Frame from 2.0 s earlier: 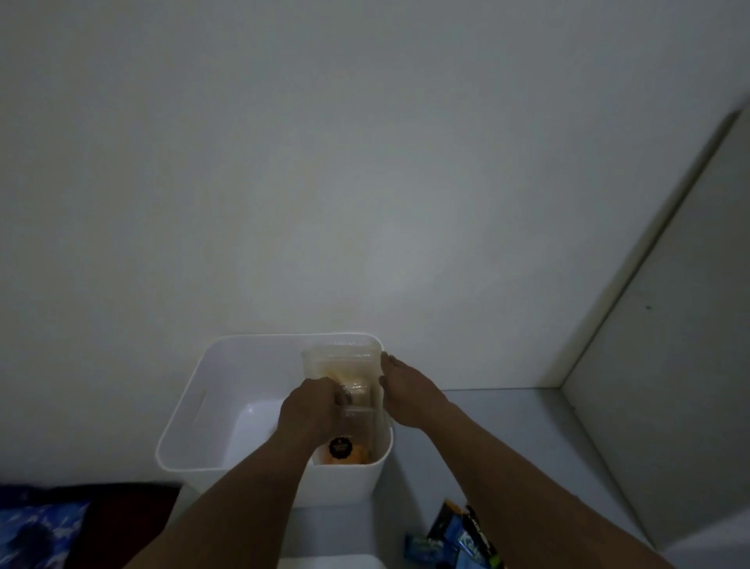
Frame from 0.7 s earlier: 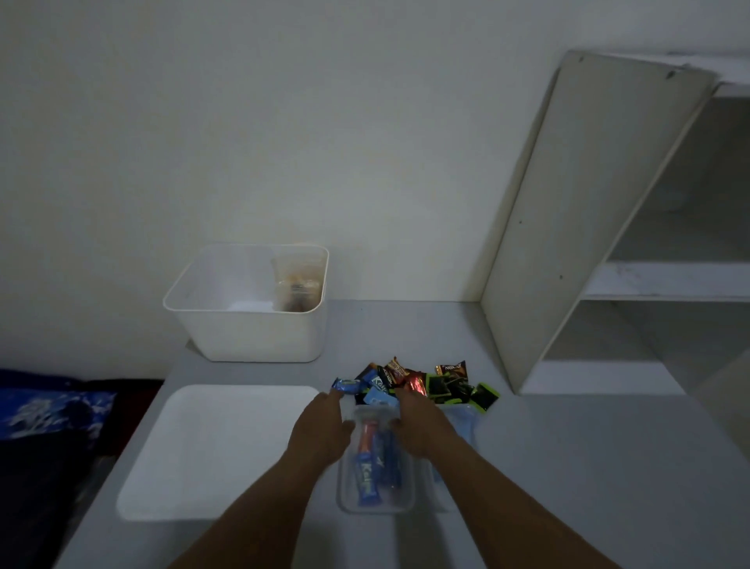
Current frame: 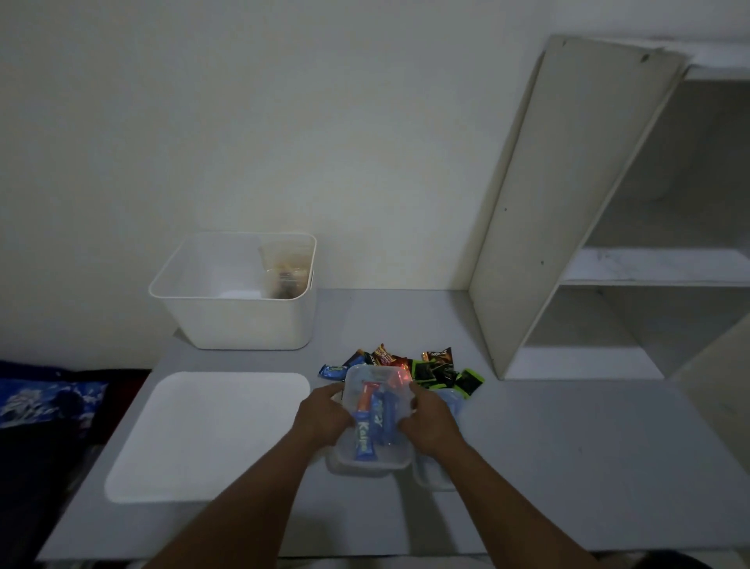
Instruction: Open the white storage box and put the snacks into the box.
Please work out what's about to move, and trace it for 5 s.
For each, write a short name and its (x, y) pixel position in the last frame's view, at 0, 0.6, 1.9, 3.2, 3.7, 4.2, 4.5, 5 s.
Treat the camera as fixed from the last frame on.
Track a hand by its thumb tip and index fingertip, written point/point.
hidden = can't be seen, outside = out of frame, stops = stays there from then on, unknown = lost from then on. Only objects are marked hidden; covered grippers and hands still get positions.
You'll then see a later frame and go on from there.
clear container with dark blue and red snack bars: (374, 419) (442, 425) (256, 233) (217, 285) (223, 292) (225, 296) (235, 293) (235, 293)
clear container with light blue snacks: (441, 452) (467, 454) (139, 201) hidden hidden hidden hidden hidden
left hand: (361, 419)/(353, 389) (423, 427)/(415, 394) (222, 226)/(227, 207) (194, 269)/(200, 259) (200, 276)/(206, 268) (232, 278)/(235, 284) (221, 249)/(212, 237) (306, 293)/(302, 277)
right hand: (407, 423)/(398, 397) (463, 432)/(466, 392) (274, 234)/(293, 207) (226, 289)/(250, 265) (234, 303)/(257, 278) (225, 281)/(231, 270) (241, 261)/(251, 251) (345, 299)/(358, 278)

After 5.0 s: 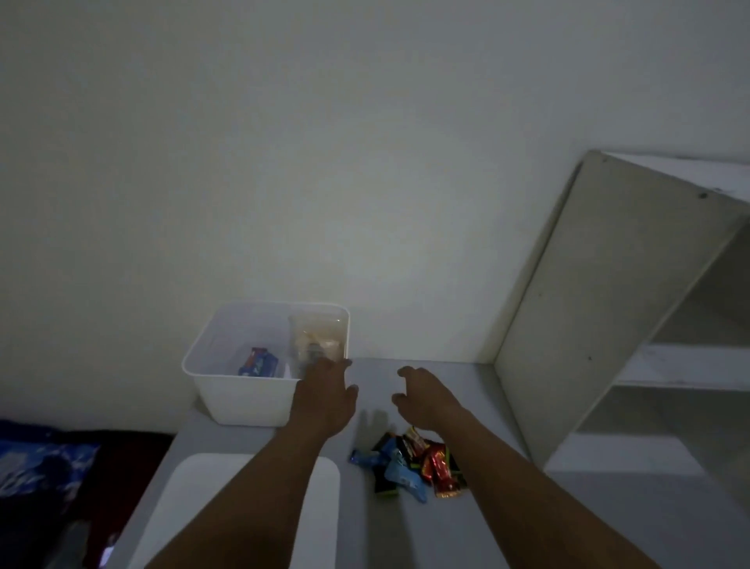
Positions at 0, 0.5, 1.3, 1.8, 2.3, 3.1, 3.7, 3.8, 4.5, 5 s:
handful of blue and black candies: (389, 465) (407, 463) (408, 460) (369, 376) (283, 326) hidden hidden hidden hidden hidden
handful of red candies: (437, 467) (439, 458) (444, 438) (409, 349) (310, 337) hidden hidden hidden hidden hidden
black-green and red-yellow candy bunch: hidden hidden hidden (413, 437) (413, 437) (413, 437) (413, 437) (413, 437) (399, 449) (349, 353)
handful of black-green candies: hidden (507, 468) (507, 468) (507, 468) (507, 468) (507, 468) (507, 468) (474, 468) (456, 450) (393, 364)
left hand: (356, 384)/(349, 363) (406, 458)/(396, 432) (411, 453)/(403, 446) (372, 362)/(364, 358) (284, 312)/(275, 311) (331, 359)/(325, 353) (440, 501)/(418, 440) (442, 496)/(423, 434) (402, 454)/(395, 453) (351, 357)/(345, 353)
right hand: (393, 390)/(403, 364) (438, 462)/(445, 434) (444, 450)/(446, 440) (404, 358)/(413, 360) (306, 347)/(317, 344) (359, 357)/(366, 346) (454, 477)/(477, 445) (454, 474)/(471, 446) (450, 450)/(459, 439) (386, 362)/(397, 359)

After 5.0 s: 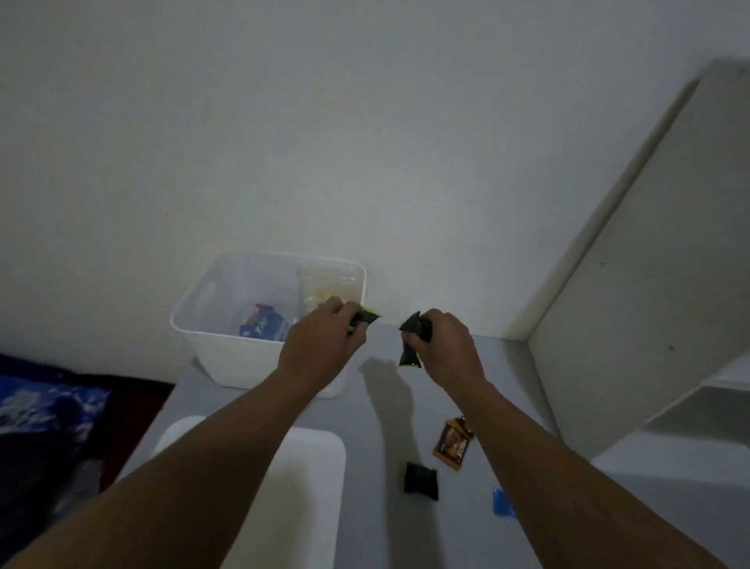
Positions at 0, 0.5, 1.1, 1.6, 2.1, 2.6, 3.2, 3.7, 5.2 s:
black-green and red-yellow candy bunch: (362, 318) (291, 277) hidden hidden hidden hidden hidden hidden hidden
handful of black-green candies: (414, 336) (320, 327) (334, 338) (334, 338) (334, 338) (334, 338) (334, 338) (334, 338) hidden
brown-orange and black candy bunch: (452, 443) (452, 443) (452, 443) (452, 443) (452, 443) (451, 442) (438, 452) (398, 377) (297, 334)
brown and blue candy bunch: (485, 427) (485, 427) (485, 427) (485, 427) (485, 427) (486, 440) (485, 462) (445, 380) hidden
left hand: (364, 323)/(357, 319) (284, 270)/(278, 270) (327, 289)/(317, 292) (407, 423)/(403, 408) (426, 483)/(428, 438) (456, 466)/(439, 444) (422, 464)/(427, 445) (392, 393)/(392, 366) (278, 330)/(255, 301)
right hand: (406, 332)/(419, 329) (315, 309)/(326, 293) (353, 314)/(354, 319) (442, 395)/(454, 376) (469, 460)/(490, 432) (475, 448)/(473, 440) (480, 463)/(488, 461) (438, 378)/(451, 384) (316, 323)/(336, 320)

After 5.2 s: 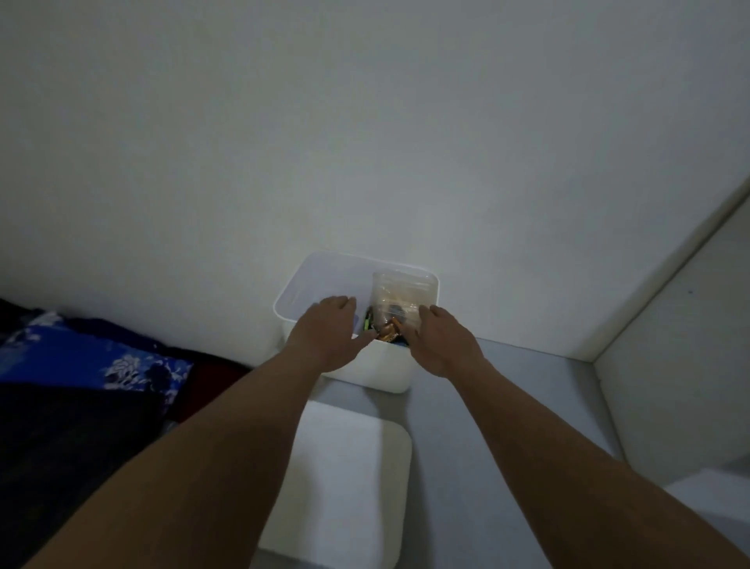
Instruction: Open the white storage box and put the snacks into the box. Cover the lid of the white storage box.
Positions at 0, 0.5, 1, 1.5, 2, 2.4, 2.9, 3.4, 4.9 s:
white box lid: (328, 481) (328, 481) (308, 479) (294, 470) (312, 359) (348, 300) (357, 300) stops
left hand: (374, 327)/(352, 299) (276, 415)/(255, 375) (255, 467)/(230, 441) (225, 440)/(222, 421) (215, 332)/(229, 317) (284, 280)/(276, 266) (309, 287)/(293, 264) (310, 276)/(287, 261) (338, 279)/(309, 253)
right hand: (405, 324)/(420, 323) (362, 425)/(395, 410) (361, 507)/(400, 488) (374, 502)/(400, 475) (400, 394)/(416, 380) (413, 316)/(424, 315) (409, 307)/(428, 302) (417, 300)/(431, 303) (429, 293)/(443, 281)

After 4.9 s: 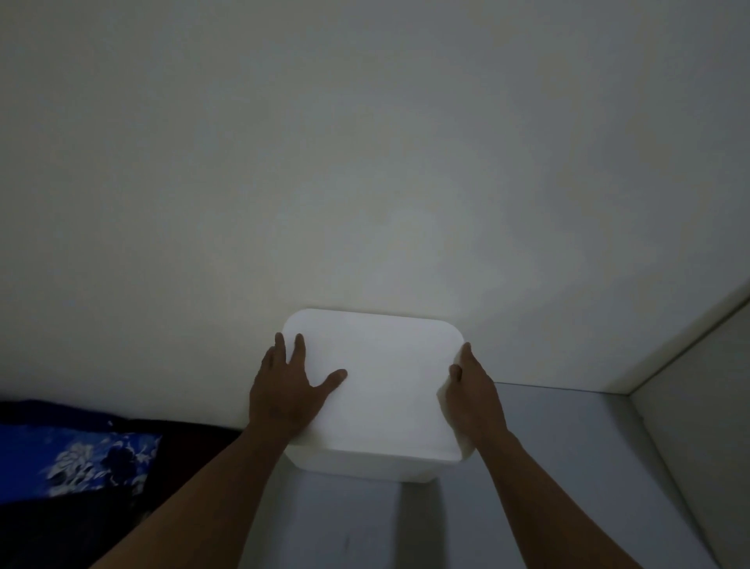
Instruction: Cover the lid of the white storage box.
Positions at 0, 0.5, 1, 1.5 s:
left hand: (341, 368)/(295, 330) (334, 363)/(275, 330) (338, 362)/(287, 331) (328, 357)/(296, 327)
right hand: (457, 367)/(469, 343) (457, 366)/(474, 349) (462, 369)/(453, 371) (457, 376)/(453, 339)

